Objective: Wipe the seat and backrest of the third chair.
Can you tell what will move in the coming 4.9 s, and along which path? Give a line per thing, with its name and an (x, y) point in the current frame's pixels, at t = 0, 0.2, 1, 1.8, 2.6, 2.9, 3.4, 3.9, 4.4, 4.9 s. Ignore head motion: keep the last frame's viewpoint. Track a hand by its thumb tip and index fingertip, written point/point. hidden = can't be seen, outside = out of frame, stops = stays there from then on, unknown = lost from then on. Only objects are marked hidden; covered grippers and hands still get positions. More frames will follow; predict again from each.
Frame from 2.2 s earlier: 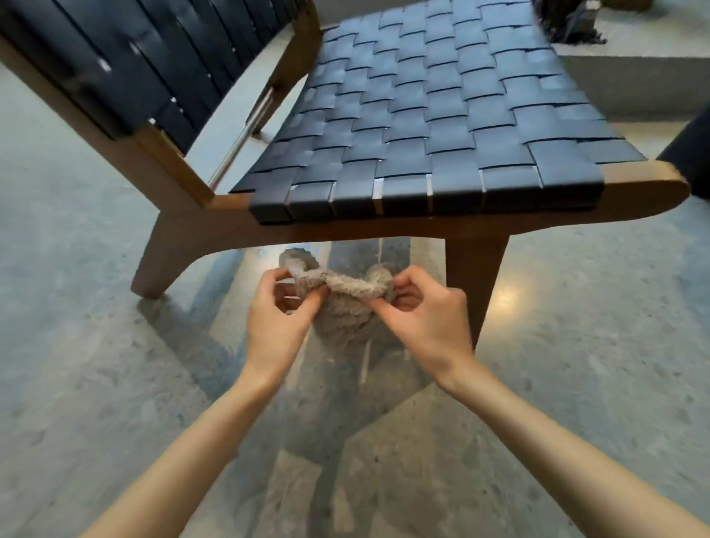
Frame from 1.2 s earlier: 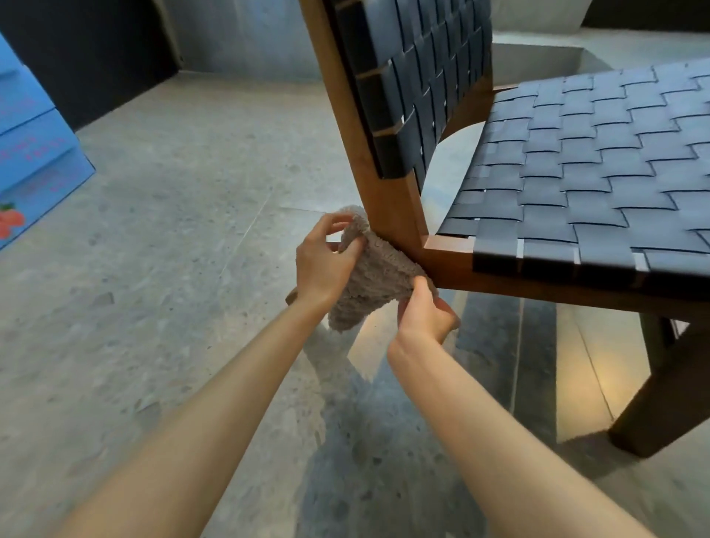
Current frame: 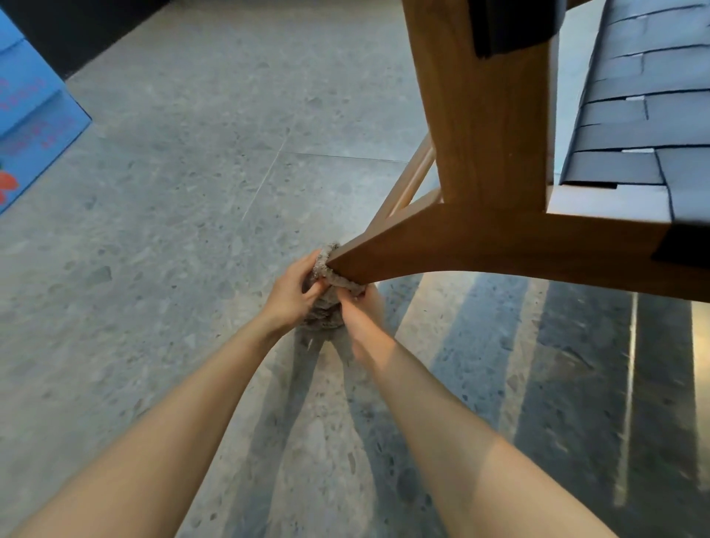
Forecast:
gray fluffy cleaning cloth: (330, 288) (335, 282) (521, 133) hidden hidden outside outside outside outside hidden
left hand: (324, 283)/(327, 250) (339, 277)/(338, 246) (496, 147)/(439, 110) unknown
right hand: (344, 284)/(347, 272) (349, 284)/(345, 277) (518, 126)/outside unknown

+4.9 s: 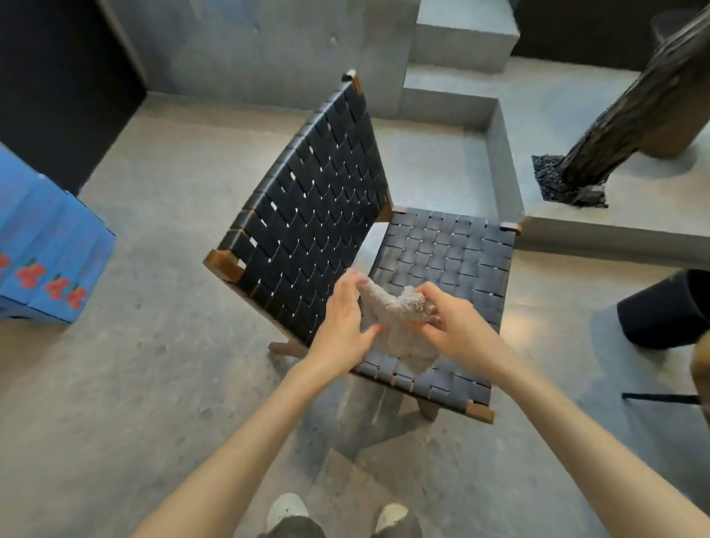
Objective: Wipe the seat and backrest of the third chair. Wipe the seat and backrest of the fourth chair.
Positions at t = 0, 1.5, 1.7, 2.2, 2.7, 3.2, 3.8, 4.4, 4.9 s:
gray fluffy cleaning cloth: (399, 322) outside outside (680, 119) (605, 75) (560, 76) (454, 41) (377, 51) (372, 89)
left hand: (380, 326)/(367, 280) outside outside (654, 111)/(645, 118) (590, 76)/(580, 82) (558, 77)/(549, 80) (455, 43)/(450, 45) (390, 58)/(387, 63) (379, 88)/(377, 92)
right hand: (415, 323)/(407, 303) outside outside outside/(707, 111) (620, 51)/(612, 59) (550, 51)/(544, 59) (439, 16)/(436, 19) (344, 26)/(342, 35) (357, 87)/(337, 86)

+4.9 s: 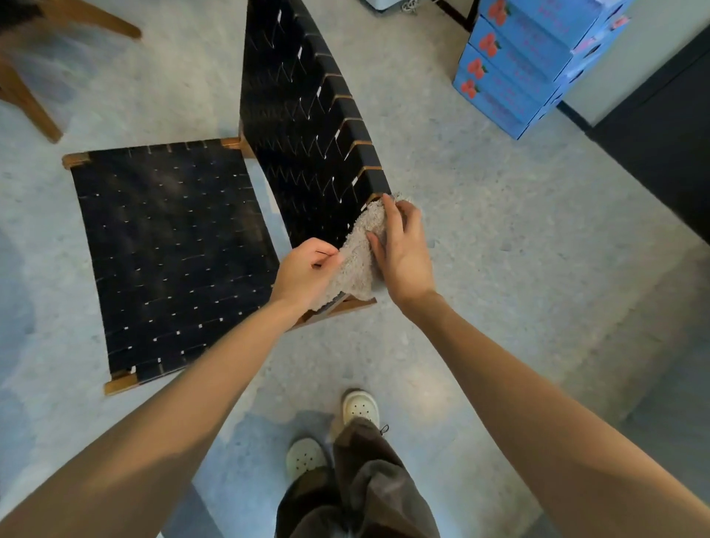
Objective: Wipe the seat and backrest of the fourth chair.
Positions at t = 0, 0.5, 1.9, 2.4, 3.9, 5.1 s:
gray fluffy cleaning cloth: (359, 257) (375, 264) (311, 315) (313, 313) (346, 314) (323, 327)
left hand: (340, 253)/(340, 251) (352, 235)/(354, 233) (303, 312)/(304, 307) (312, 335)/(314, 329) (345, 315)/(345, 317) (313, 321)/(316, 326)
right hand: (372, 230)/(389, 195) (405, 254)/(409, 259) (313, 317)/(337, 292) (331, 319)/(331, 307) (353, 310)/(350, 299) (331, 326)/(329, 323)

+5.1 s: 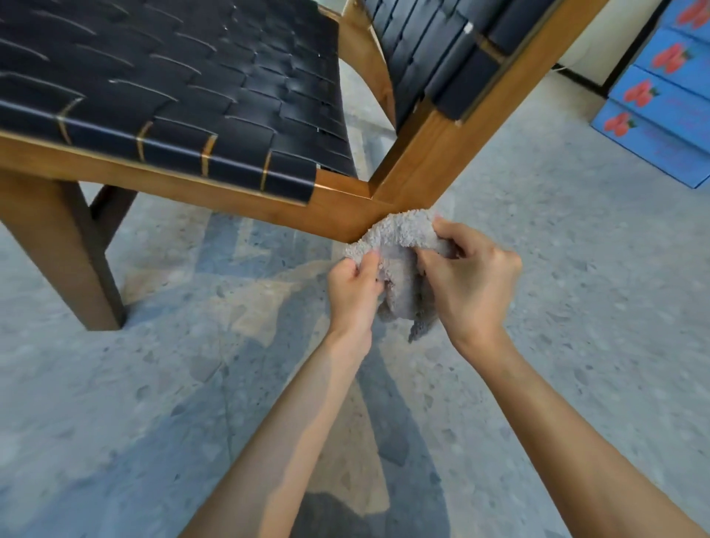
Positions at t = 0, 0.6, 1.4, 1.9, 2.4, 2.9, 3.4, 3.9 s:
gray fluffy cleaning cloth: (399, 257) (329, 215) (5, 156) outside (5, 145) (288, 210) (386, 290) outside
left hand: (373, 249)/(375, 263) (322, 220)/(326, 237) outside outside (26, 133)/outside (314, 228)/(239, 212) (375, 298)/(359, 249) outside
right hand: (428, 244)/(426, 233) (367, 220)/(346, 165) (32, 125)/outside outside (136, 145)/(8, 60) (358, 231)/(303, 158) (420, 300)/(411, 255) outside

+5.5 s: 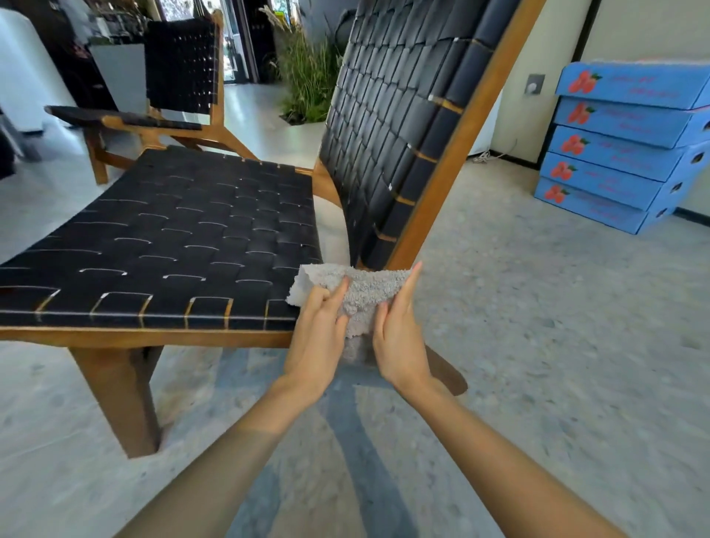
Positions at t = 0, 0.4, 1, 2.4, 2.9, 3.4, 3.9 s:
gray fluffy cleaning cloth: (357, 297) (345, 324) (91, 389) (97, 370) (123, 415) (134, 452) (123, 414)
left hand: (342, 314)/(343, 269) (324, 335)/(333, 321) (84, 417)/(51, 381) (77, 360)/(92, 346) (102, 412)/(107, 409) (117, 457)/(119, 465) (97, 406)/(101, 383)
right hand: (378, 299)/(419, 263) (399, 351)/(387, 314) (142, 384)/(144, 366) (117, 355)/(108, 373) (127, 399)/(146, 394) (154, 445)/(151, 438) (134, 399)/(140, 373)

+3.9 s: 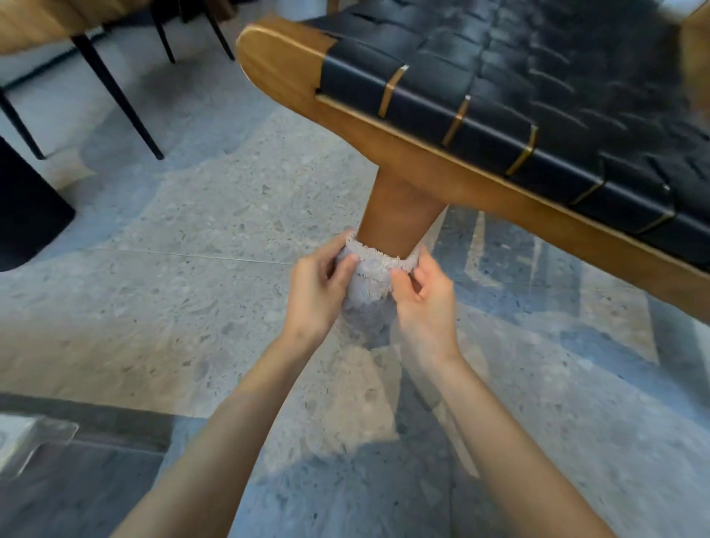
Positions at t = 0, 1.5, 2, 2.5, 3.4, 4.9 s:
gray fluffy cleaning cloth: (373, 277) (346, 319) (372, 284) (410, 239) (482, 273) hidden
left hand: (352, 255)/(359, 229) (327, 309)/(338, 304) (349, 265)/(356, 246) (385, 211)/(370, 184) (422, 282)/(397, 276) unknown
right hand: (393, 267)/(398, 237) (360, 315)/(364, 325) (389, 270)/(386, 252) (445, 219)/(437, 273) (547, 265)/(576, 241) unknown

